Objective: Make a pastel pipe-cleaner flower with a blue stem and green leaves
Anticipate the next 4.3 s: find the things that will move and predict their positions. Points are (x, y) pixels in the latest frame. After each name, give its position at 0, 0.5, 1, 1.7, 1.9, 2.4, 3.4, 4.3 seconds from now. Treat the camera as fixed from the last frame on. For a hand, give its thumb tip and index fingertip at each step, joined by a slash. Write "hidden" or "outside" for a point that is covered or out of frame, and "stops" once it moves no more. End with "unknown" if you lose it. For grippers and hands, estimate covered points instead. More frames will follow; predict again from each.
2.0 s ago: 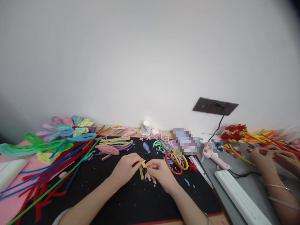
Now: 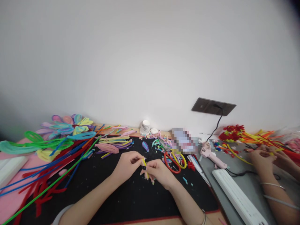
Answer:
yellow and pink pipe cleaner bunch: (145, 167) (145, 167) (144, 168) (145, 168) (145, 168) (143, 161) (123, 142) (121, 142)
left hand: (142, 159)/(144, 162) (144, 162)/(143, 165) (145, 159)/(141, 165) (145, 159)/(138, 163) (145, 158)/(139, 162) (146, 160)/(149, 164) (127, 140)/(128, 145) (125, 139)/(127, 141)
right hand: (144, 168)/(142, 175) (145, 171)/(148, 181) (144, 171)/(147, 181) (146, 169)/(147, 177) (145, 168)/(147, 177) (143, 166)/(145, 174) (132, 139)/(131, 140) (135, 137)/(136, 139)

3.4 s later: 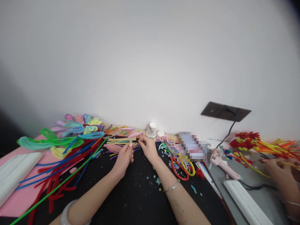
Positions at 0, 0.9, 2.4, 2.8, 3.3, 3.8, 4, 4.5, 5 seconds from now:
yellow and pink pipe cleaner bunch: (131, 144) (129, 144) (141, 153) (146, 160) (145, 170) (148, 174) stops
purple pipe cleaner: hidden hidden (162, 170) (163, 179) (163, 180) (166, 180) (167, 180) stops
left hand: (135, 142)/(135, 148) (133, 141)/(134, 143) (144, 151)/(143, 155) (149, 156)/(148, 161) (151, 159)/(150, 166) (154, 170)/(151, 170) (154, 171)/(151, 170) (152, 171)/(150, 169) (151, 174)/(151, 173)
right hand: (139, 142)/(138, 142) (142, 140)/(143, 141) (147, 153)/(146, 152) (150, 161)/(150, 157) (151, 164)/(150, 160) (155, 166)/(152, 163) (156, 167)/(152, 164) (155, 168)/(152, 165) (156, 170)/(153, 166)

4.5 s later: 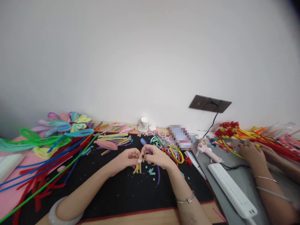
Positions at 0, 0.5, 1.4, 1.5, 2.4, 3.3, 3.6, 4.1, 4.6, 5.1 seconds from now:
yellow and pink pipe cleaner bunch: (139, 166) (138, 166) (134, 149) (134, 148) (133, 148) (137, 154) (137, 157) (137, 159) (135, 171) (137, 170)
purple pipe cleaner: (158, 169) (159, 169) (155, 155) (154, 152) (145, 145) (141, 147) (140, 149) (141, 152) (142, 158) (144, 160)
left hand: (143, 161)/(141, 160) (142, 163)/(141, 163) (136, 146)/(137, 151) (136, 145)/(137, 150) (135, 144)/(135, 150) (141, 152)/(139, 156) (142, 153)/(139, 159) (142, 154)/(137, 164) (145, 164)/(137, 174) (146, 164)/(138, 173)
right hand: (146, 159)/(143, 156) (147, 160)/(143, 157) (162, 135)/(155, 143) (163, 134)/(157, 141) (159, 134)/(155, 139) (148, 140)/(146, 144) (146, 142)/(145, 144) (145, 144)/(148, 148) (141, 156)/(139, 155) (143, 151)/(143, 152)

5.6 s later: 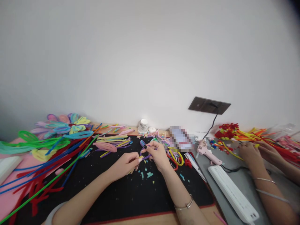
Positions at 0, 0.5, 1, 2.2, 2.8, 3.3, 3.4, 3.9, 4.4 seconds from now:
yellow and pink pipe cleaner bunch: (136, 164) (135, 164) (134, 164) (135, 155) hidden hidden hidden hidden hidden
purple pipe cleaner: (145, 157) (144, 153) (144, 152) (141, 151) (139, 150) stops
left hand: (142, 159)/(137, 167) (142, 158)/(137, 166) (142, 158)/(137, 164) (137, 151)/(135, 160) (134, 148)/(131, 156) (133, 146)/(130, 154) (133, 147)/(131, 154) (135, 149)/(133, 157) (136, 154)/(134, 158)

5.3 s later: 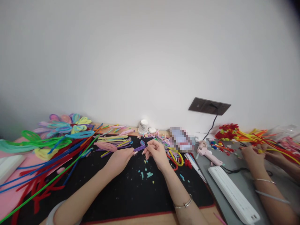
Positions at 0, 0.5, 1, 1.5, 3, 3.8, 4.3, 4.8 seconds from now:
right hand: (146, 145)/(147, 146) (143, 150)/(141, 147) (143, 148)/(144, 150) (142, 149)/(143, 150) (142, 150)/(142, 153) (146, 145)/(147, 149) (146, 146)/(148, 149) (141, 152)/(139, 150)

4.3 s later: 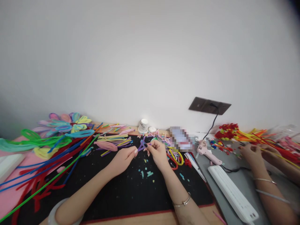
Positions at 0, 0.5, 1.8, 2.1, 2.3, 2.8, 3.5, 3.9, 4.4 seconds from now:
yellow and pink pipe cleaner bunch: hidden hidden hidden hidden (135, 152) (135, 155) (136, 157) (133, 159) (138, 163)
purple pipe cleaner: (142, 146) (142, 148) (142, 146) (136, 141) (132, 138) (131, 140) (129, 142) (131, 151) (136, 157)
right hand: (146, 145)/(148, 148) (141, 151)/(139, 149) (147, 146)/(147, 143) (146, 146)/(146, 144) (139, 153)/(138, 152) (140, 153)/(140, 154) (140, 154)/(142, 156) (140, 154)/(140, 153) (142, 150)/(142, 151)

